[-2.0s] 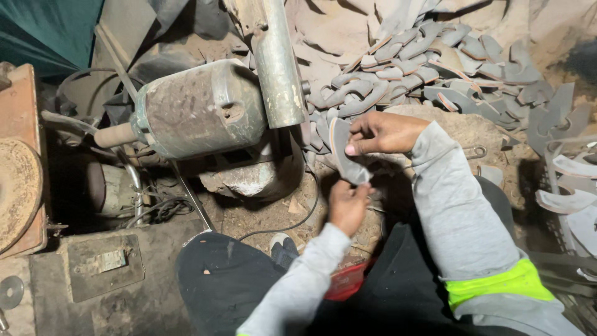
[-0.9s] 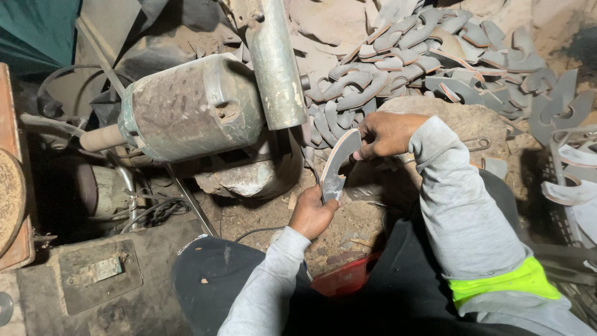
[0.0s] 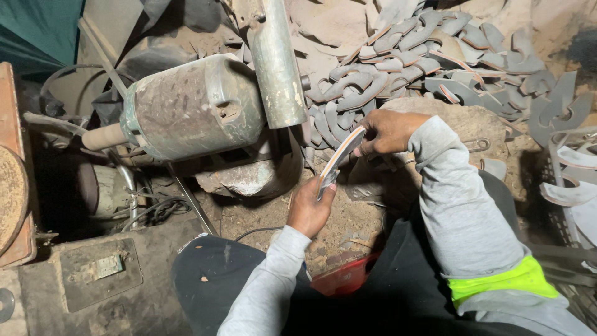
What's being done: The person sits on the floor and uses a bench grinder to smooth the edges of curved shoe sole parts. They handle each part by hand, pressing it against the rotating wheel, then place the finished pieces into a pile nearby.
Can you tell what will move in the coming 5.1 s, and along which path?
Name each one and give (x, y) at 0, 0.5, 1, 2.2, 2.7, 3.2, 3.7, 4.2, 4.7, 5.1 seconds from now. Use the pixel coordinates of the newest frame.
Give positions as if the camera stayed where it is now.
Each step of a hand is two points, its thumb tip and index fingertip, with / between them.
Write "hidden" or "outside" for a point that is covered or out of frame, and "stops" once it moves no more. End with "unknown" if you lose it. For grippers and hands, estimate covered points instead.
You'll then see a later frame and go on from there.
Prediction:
curved gray sole piece: (340, 159) (328, 182) (338, 146) (333, 154) (331, 136) (341, 143) (338, 135) (339, 137) (329, 130) (338, 151)
left hand: (332, 186)/(328, 179) (332, 183)/(329, 197) (336, 174)/(342, 176) (331, 183)/(325, 184) (329, 165)/(336, 166) (382, 170)/(385, 174) (385, 159)/(388, 171) (372, 161)/(378, 169) (327, 159)/(335, 160) (341, 174)/(333, 167)
right hand: (358, 156)/(356, 144) (342, 187)/(331, 169) (331, 129)/(330, 127) (337, 141)/(334, 134) (321, 118)/(321, 117) (330, 132)/(330, 133) (325, 125)/(328, 122) (328, 117)/(327, 106) (321, 104)/(326, 102) (340, 138)/(333, 127)

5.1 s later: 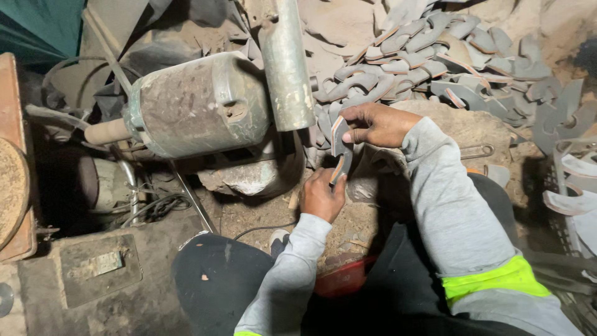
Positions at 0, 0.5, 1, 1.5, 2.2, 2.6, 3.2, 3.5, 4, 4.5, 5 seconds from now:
curved gray sole piece: (342, 152) (336, 143) (335, 147) (335, 138) (335, 162) (350, 176) (351, 184) (354, 184) (347, 183) (339, 174) (359, 142)
left hand: (344, 176)/(336, 168) (358, 175)/(357, 158) (360, 161)/(370, 162) (357, 149)/(368, 153) (339, 187)/(336, 180) (357, 184)/(349, 172) (359, 190)/(356, 177) (361, 190)/(361, 179) (356, 191)/(352, 182) (329, 174)/(335, 173) (357, 181)/(363, 171)
right hand: (345, 139)/(338, 128) (338, 120)/(340, 125) (326, 116)/(330, 110) (323, 102)/(338, 105) (344, 160)/(337, 156) (343, 170)/(350, 159) (350, 185)/(352, 167) (349, 182)/(357, 165) (356, 167)/(347, 144) (351, 171)/(346, 162) (346, 125)/(343, 120)

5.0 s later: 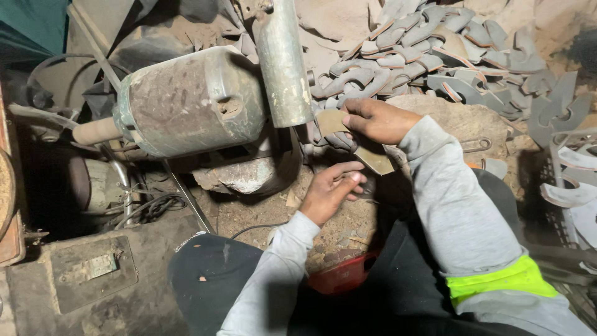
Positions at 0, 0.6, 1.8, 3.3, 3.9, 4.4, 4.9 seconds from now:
curved gray sole piece: (356, 138) (345, 135) (318, 118) (318, 133) (320, 145) (316, 129) (325, 158)
left hand: (355, 177)/(361, 167) (357, 170)/(334, 151) (325, 151)/(324, 148) (325, 151)/(325, 139) (333, 186)/(324, 161) (329, 168)/(322, 145) (334, 190)/(320, 162)
right hand: (343, 121)/(339, 116) (341, 116)/(348, 116) (320, 126)/(320, 107) (319, 124)/(321, 104) (327, 162)/(328, 145) (321, 139)/(321, 123) (333, 169)/(328, 147)

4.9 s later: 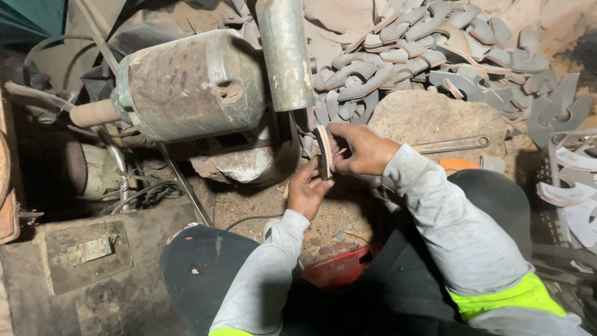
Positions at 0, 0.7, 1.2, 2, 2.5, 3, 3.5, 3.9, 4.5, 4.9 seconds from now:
curved gray sole piece: (324, 150) (331, 144) (320, 131) (348, 140) (322, 114) (320, 122) (332, 154) (326, 143) (324, 114) (322, 129)
left hand: (332, 182)/(319, 155) (320, 174)/(311, 145) (332, 175)/(329, 150) (336, 174)/(323, 145) (329, 153)/(326, 133) (325, 157)/(326, 141) (329, 185)/(315, 159) (332, 173)/(337, 153) (331, 158)/(329, 135) (328, 161)/(327, 141)
right hand: (332, 160)/(328, 138) (339, 155)/(326, 128) (326, 143)/(328, 130) (358, 128)/(347, 105) (327, 118)/(325, 102) (323, 121)/(322, 105) (344, 163)/(331, 137) (347, 133)/(351, 120) (325, 125)/(326, 110) (323, 128)/(326, 113)

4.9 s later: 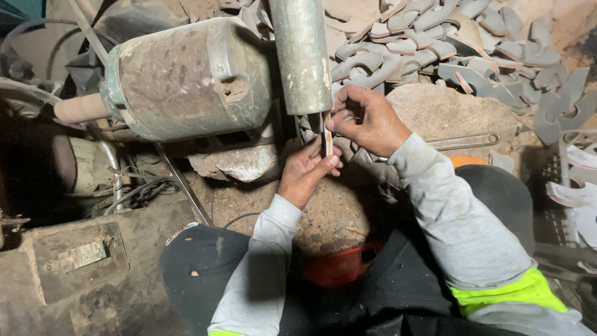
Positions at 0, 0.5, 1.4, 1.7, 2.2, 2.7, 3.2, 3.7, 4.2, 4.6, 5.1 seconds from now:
curved gray sole piece: (328, 126) (331, 113) (331, 113) (329, 118) (330, 159) (327, 130) (332, 132) (327, 135) (327, 124) (328, 162) (308, 190)
left hand: (334, 159)/(332, 138) (332, 155)/(332, 134) (332, 156)/(331, 135) (332, 157)/(333, 136) (337, 189)/(326, 163) (334, 163)/(329, 136) (338, 173)/(321, 143) (336, 176)/(339, 158) (333, 167)/(327, 138) (335, 194)/(322, 172) (279, 206)/(274, 189)
right hand: (331, 125)/(334, 110) (332, 120)/(335, 99) (332, 123)/(336, 98) (331, 121)/(334, 98) (329, 158)/(331, 135) (329, 128)/(333, 110) (335, 140)/(334, 122) (331, 141)/(336, 131) (332, 128)/(336, 115) (339, 167)/(336, 148) (342, 200)/(338, 190)

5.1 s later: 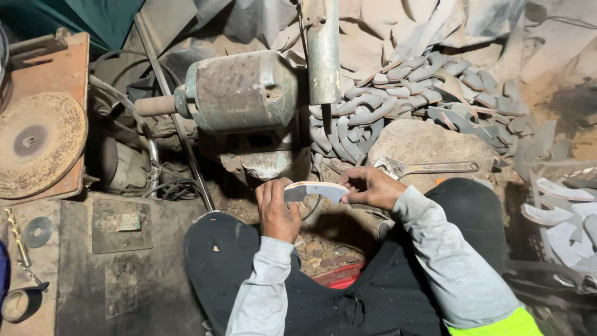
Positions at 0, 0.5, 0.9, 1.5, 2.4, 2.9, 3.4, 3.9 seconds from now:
curved gray sole piece: (316, 189) (320, 196) (320, 193) (323, 186) (345, 132) (343, 129) (338, 138) (344, 138)
left hand: (290, 201)/(289, 183) (293, 196)/(292, 191) (297, 192)/(292, 189) (296, 195)/(293, 188) (351, 169)/(344, 148) (346, 165)/(343, 149) stops
right hand: (344, 202)/(341, 193) (350, 199)/(346, 188) (348, 196)/(346, 185) (347, 190)/(347, 181) (357, 141)/(355, 122) (343, 137)/(345, 123) stops

